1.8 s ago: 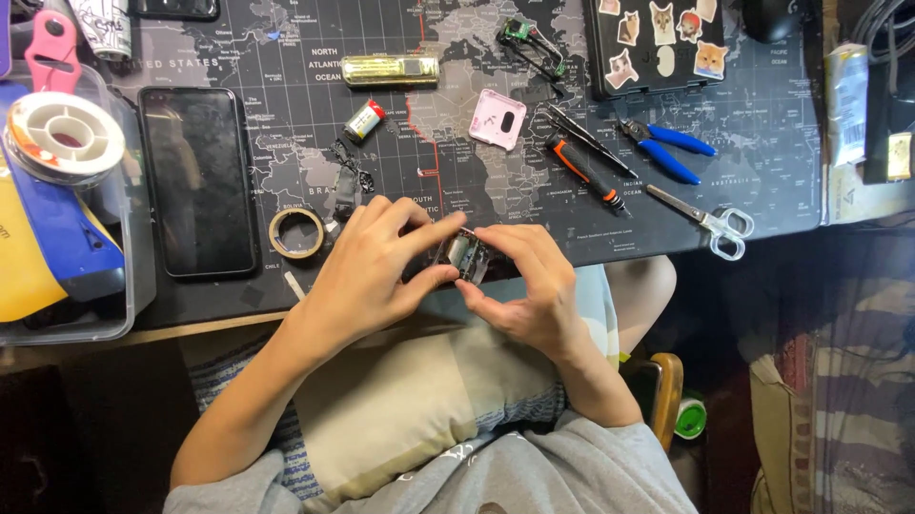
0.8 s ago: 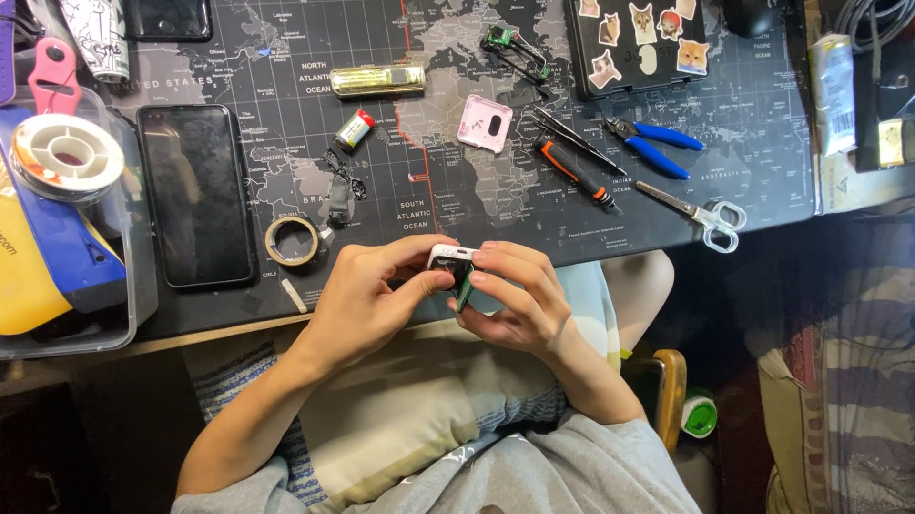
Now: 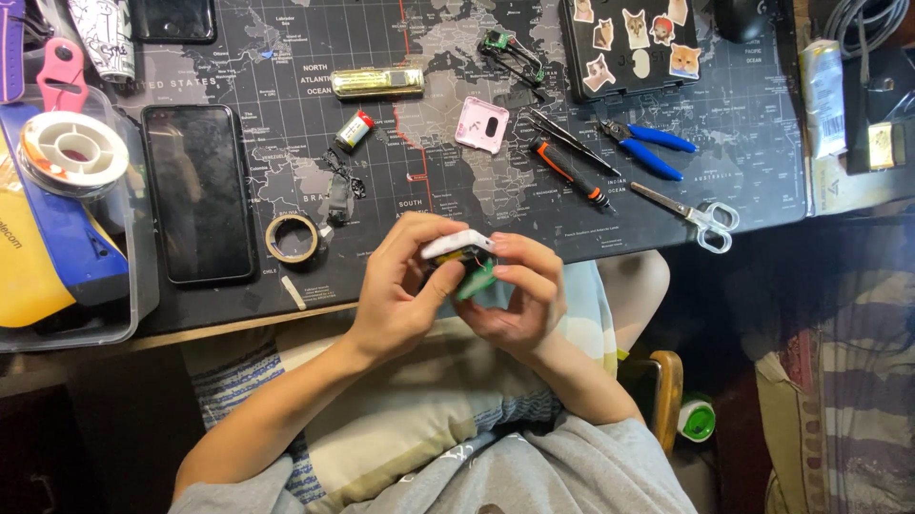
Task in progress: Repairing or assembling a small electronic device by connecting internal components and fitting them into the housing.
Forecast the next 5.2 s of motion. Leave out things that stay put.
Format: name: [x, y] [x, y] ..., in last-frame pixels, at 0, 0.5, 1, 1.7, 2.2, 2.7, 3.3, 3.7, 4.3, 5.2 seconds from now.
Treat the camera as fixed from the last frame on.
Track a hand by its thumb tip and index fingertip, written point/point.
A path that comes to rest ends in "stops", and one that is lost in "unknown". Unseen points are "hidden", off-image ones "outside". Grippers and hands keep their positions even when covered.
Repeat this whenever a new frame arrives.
left hand: [460, 262]/[461, 224] [453, 266]/[463, 220] [461, 265]/[466, 236] [455, 259]/[457, 235] [451, 254]/[454, 232] [451, 250]/[453, 232] [434, 248]/[437, 235] [445, 264]/[453, 215] [457, 281]/[464, 214] [455, 278]/[460, 214]
right hand: [445, 289]/[501, 272] [454, 293]/[471, 231] [468, 261]/[466, 239] [464, 254]/[460, 235] [461, 248]/[458, 231] [461, 245]/[456, 228] [498, 237]/[465, 224] [475, 241]/[470, 230] [476, 234]/[472, 233] [477, 230]/[468, 233]

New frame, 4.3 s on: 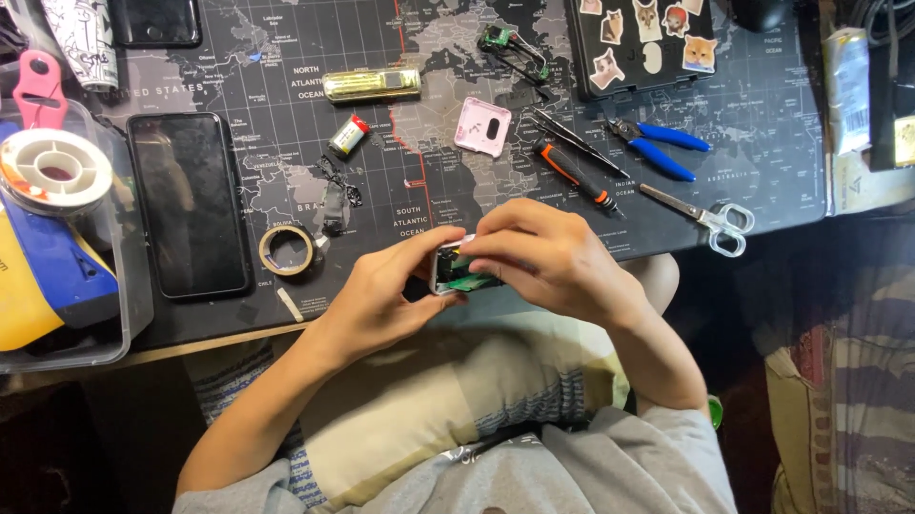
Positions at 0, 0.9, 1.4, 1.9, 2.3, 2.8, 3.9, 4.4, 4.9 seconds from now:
small white device housing with green circuit board: [457, 267] [454, 263] [445, 258] [438, 258] stops
left hand: [456, 294]/[461, 226] [453, 291]/[457, 227] [426, 272]/[450, 213] [426, 278]/[433, 227] [424, 275]/[435, 228] [424, 277]/[427, 246] [432, 275]/[439, 256] [429, 278]/[445, 241] [433, 283]/[425, 251]
right hand: [473, 251]/[469, 250] [474, 245]/[465, 249] [471, 268]/[445, 221] [452, 283]/[443, 215] [451, 277]/[451, 218] stops

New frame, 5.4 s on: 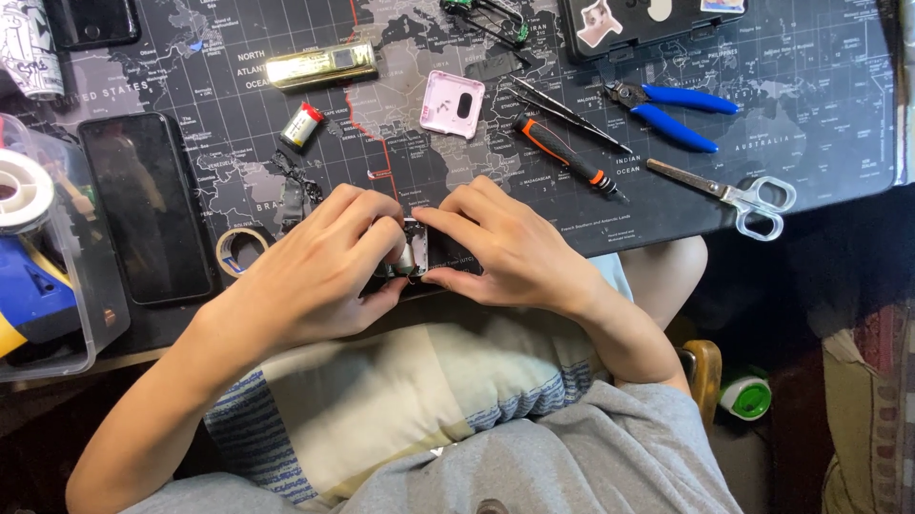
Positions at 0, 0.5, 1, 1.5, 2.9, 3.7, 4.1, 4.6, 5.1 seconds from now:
left hand: [397, 270]/[384, 256] [408, 275]/[407, 244] [403, 273]/[405, 247] [414, 274]/[417, 230] [407, 264]/[407, 229] stops
right hand: [425, 272]/[417, 211] [424, 270]/[418, 213] [423, 268]/[419, 210] [422, 277]/[419, 225] [422, 239]/[421, 238] [420, 281]/[411, 222] [423, 260]/[417, 223] [421, 249]/[415, 224] [415, 229]/[412, 224]

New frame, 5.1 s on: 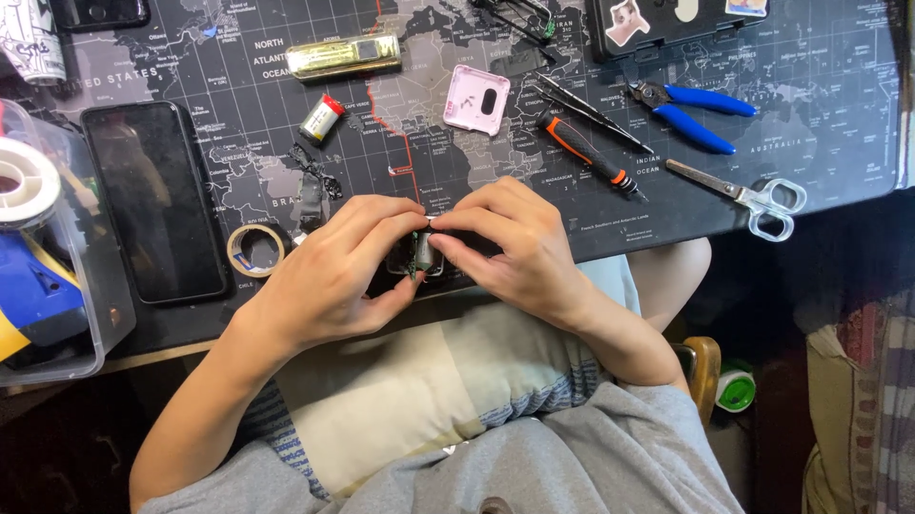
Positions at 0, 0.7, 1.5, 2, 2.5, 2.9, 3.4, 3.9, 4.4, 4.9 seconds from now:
small white device housing with green circuit board: [416, 253] [418, 248] [420, 247] [422, 248] [429, 245] [428, 241] [426, 239] [425, 234] [423, 230] [432, 229]
left hand: [415, 271]/[424, 223] [408, 267]/[424, 221] [413, 268]/[426, 220] [413, 270]/[423, 221] [415, 268]/[421, 216] [418, 260]/[421, 217] [416, 252]/[423, 213] [416, 247]/[412, 213] [415, 265]/[415, 233] [428, 241]/[423, 214]
right hand: [435, 229]/[433, 223] [432, 223]/[429, 223] [436, 226]/[445, 224] [439, 221]/[437, 222] [442, 266]/[441, 208] [439, 260]/[441, 203] [438, 255]/[441, 200] stops

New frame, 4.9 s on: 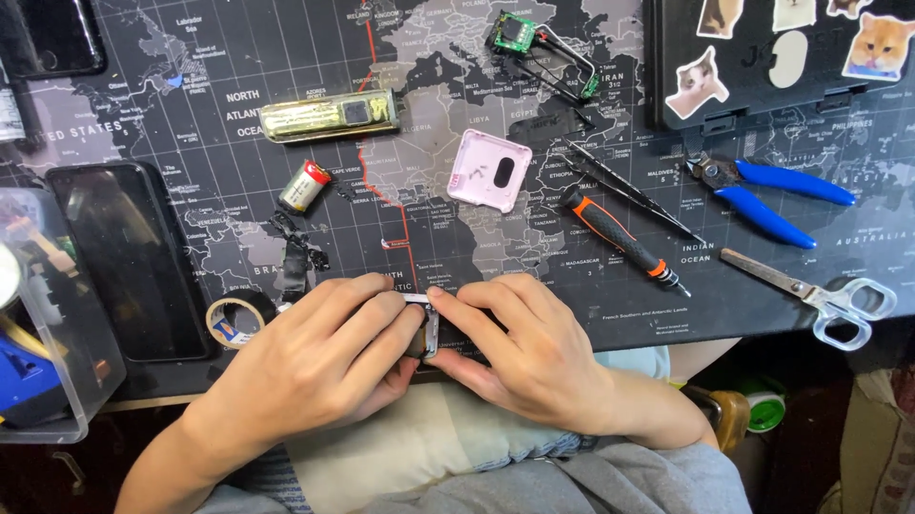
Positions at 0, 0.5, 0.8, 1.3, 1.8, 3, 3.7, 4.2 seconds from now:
small white device housing with green circuit board: [419, 326] [421, 330] [421, 332] [420, 333] [406, 347] [385, 354] [397, 346] [399, 345]
small silver battery with red end: [303, 187] [303, 187] [303, 187] [303, 187] [303, 187] [410, 342] [421, 341] [422, 337]
left hand: [412, 344]/[409, 310] [420, 346]/[415, 314] [418, 347]/[418, 314] [411, 339]/[412, 313] [395, 360]/[414, 336] [405, 360]/[390, 337] stops
right hand: [427, 344]/[436, 295] [426, 344]/[436, 293] [424, 347]/[434, 293] [429, 342]/[433, 294] [471, 350]/[443, 274] [418, 364]/[397, 355] [429, 333]/[421, 332] [427, 328]/[427, 322]

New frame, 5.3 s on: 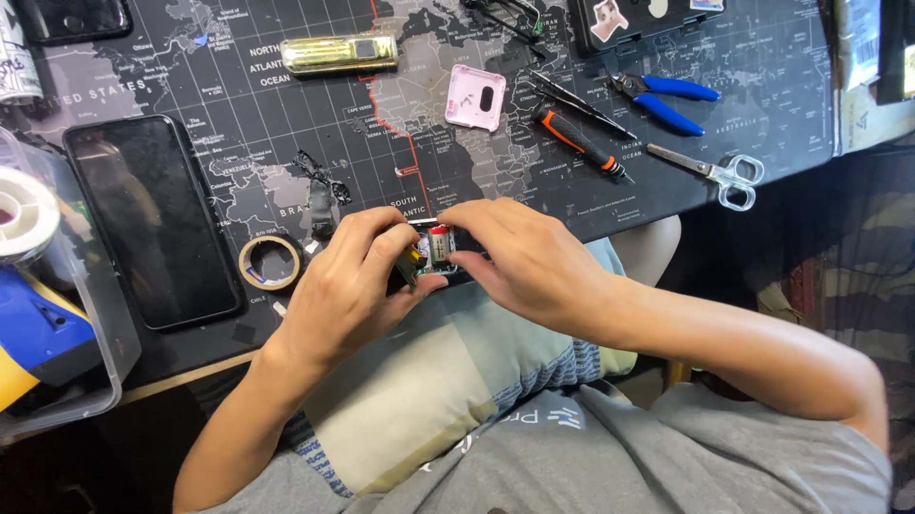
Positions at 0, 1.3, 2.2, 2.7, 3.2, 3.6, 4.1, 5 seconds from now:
black tweezers: [582, 106] [582, 106] [548, 177] [524, 225] [496, 242] [456, 256] [507, 206] [474, 246]
left hand: [432, 269]/[416, 233] [430, 275]/[418, 232] [435, 281]/[399, 244] [434, 282]/[398, 241] [433, 282]/[393, 227] [434, 283]/[393, 227] stops
right hand: [456, 249]/[447, 217] [444, 234]/[448, 232] [592, 98]/[596, 88] [498, 240]/[531, 218] [474, 247]/[505, 235] [448, 254]/[461, 246] [496, 210]/[517, 192] [451, 254]/[446, 227]

